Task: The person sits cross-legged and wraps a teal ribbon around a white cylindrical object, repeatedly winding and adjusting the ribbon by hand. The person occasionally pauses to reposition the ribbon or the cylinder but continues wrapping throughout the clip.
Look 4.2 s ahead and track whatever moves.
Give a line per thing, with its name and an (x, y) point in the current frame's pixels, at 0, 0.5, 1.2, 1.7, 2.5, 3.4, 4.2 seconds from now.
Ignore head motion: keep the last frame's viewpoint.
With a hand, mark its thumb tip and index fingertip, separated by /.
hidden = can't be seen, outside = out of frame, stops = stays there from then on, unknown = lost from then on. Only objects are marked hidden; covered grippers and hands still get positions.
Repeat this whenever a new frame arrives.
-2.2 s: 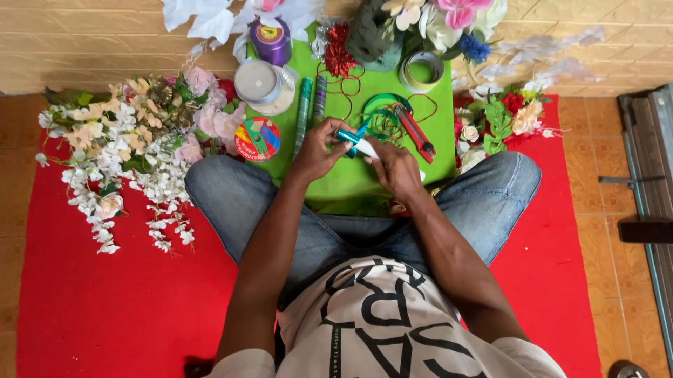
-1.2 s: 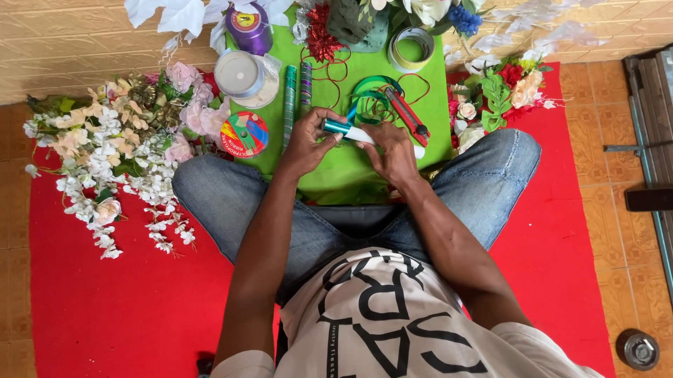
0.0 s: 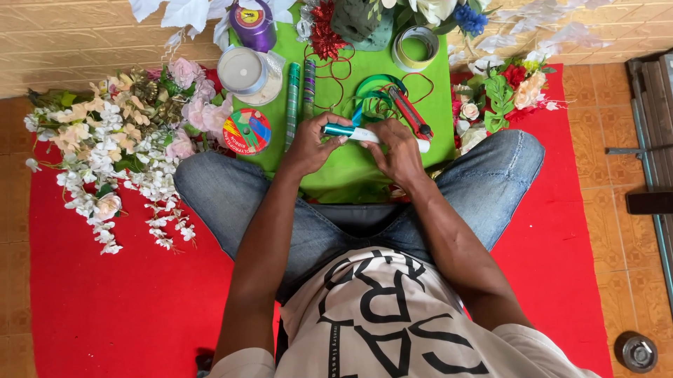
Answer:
white cylindrical tube: (367, 135) (360, 134) (360, 134) (359, 134) (358, 131) (355, 144) (355, 144)
shiny teal ribbon: (356, 113) (352, 113) (357, 110) (358, 110) (344, 102) (350, 114) (351, 112)
left hand: (346, 138)/(348, 122) (345, 133)/(341, 111) (344, 131)/(341, 113) (349, 131)/(342, 113) (336, 121)/(327, 114) (348, 124)/(341, 115) (342, 122)/(338, 106)
right hand: (362, 141)/(365, 126) (361, 140)/(356, 126) (362, 140)/(357, 126) (363, 140)/(355, 126) (371, 136)/(379, 106) (352, 157)/(345, 128) (353, 153)/(346, 124)

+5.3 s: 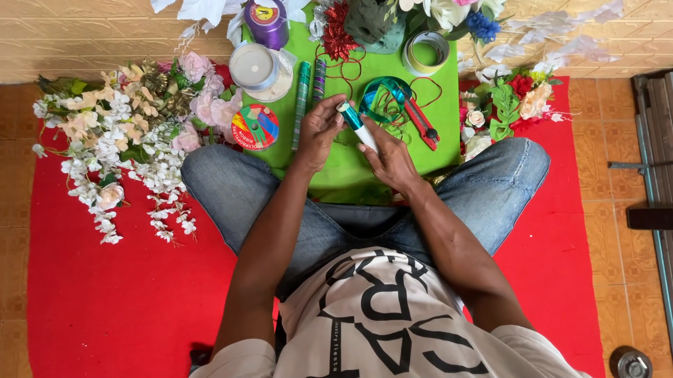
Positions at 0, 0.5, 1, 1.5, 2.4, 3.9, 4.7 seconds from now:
shiny teal ribbon: (364, 107) (359, 123) (361, 130) (360, 130) (360, 136) stops

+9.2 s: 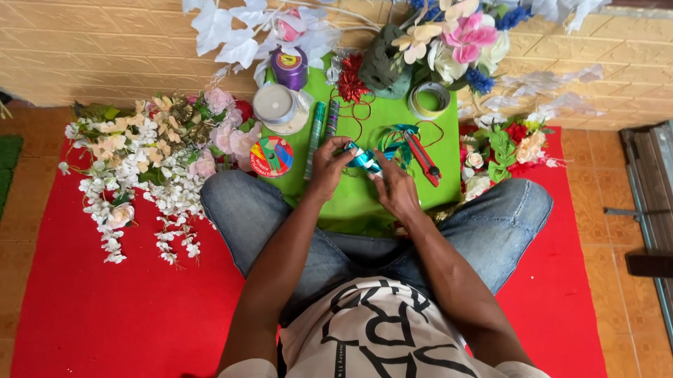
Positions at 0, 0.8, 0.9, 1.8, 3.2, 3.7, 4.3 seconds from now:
white cylindrical tube: (374, 173) (379, 175) (379, 174) (376, 179) (362, 152) (369, 158) (369, 161)
shiny teal ribbon: (367, 161) (369, 161) (369, 161) (370, 151) (356, 158) (366, 143) (365, 146)
left hand: (355, 148)/(350, 139) (347, 138)/(357, 135) (349, 140)/(358, 134) (363, 151)/(360, 137) (341, 135)/(337, 122) (356, 146)/(353, 126) (354, 147)/(350, 128)
right hand: (372, 174)/(374, 150) (374, 175)/(373, 154) (374, 175)/(372, 154) (374, 177)/(365, 159) (359, 152)/(365, 124) (367, 162)/(373, 130) (368, 167)/(373, 140)

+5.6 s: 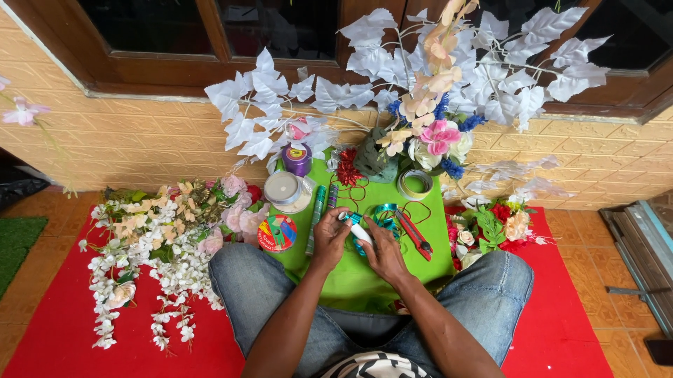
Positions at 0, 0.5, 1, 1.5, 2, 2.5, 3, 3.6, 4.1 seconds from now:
white cylindrical tube: (364, 235) (360, 233) (366, 233) (362, 231) (360, 227) (354, 226) (355, 227) (356, 226) (358, 222)
shiny teal ribbon: (360, 222) (356, 245) (381, 229) (381, 230) (382, 226) (375, 230) (374, 229) (374, 227) (378, 223)
left hand: (350, 222)/(347, 209) (348, 220)/(345, 209) (341, 215)/(335, 205) (336, 209)/(330, 201) (337, 211)/(331, 204) (325, 208)/(321, 203) (326, 208)/(321, 197) (333, 208)/(326, 194) (333, 207)/(327, 198)
right hand: (361, 241)/(365, 216) (365, 237)/(369, 215) (401, 227)/(395, 218) (398, 235)/(391, 230) (387, 234)/(384, 231) (378, 240)/(374, 236) (377, 244)/(378, 236) (369, 243)/(376, 235) (378, 239)/(382, 230)

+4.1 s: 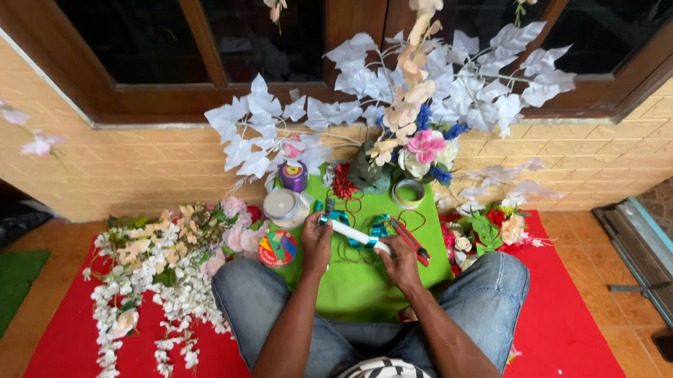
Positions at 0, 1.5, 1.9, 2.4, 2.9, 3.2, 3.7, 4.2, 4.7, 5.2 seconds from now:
left hand: (331, 221)/(324, 212) (337, 226)/(329, 227) stops
right hand: (376, 249)/(379, 240) (400, 238)/(393, 238) stops

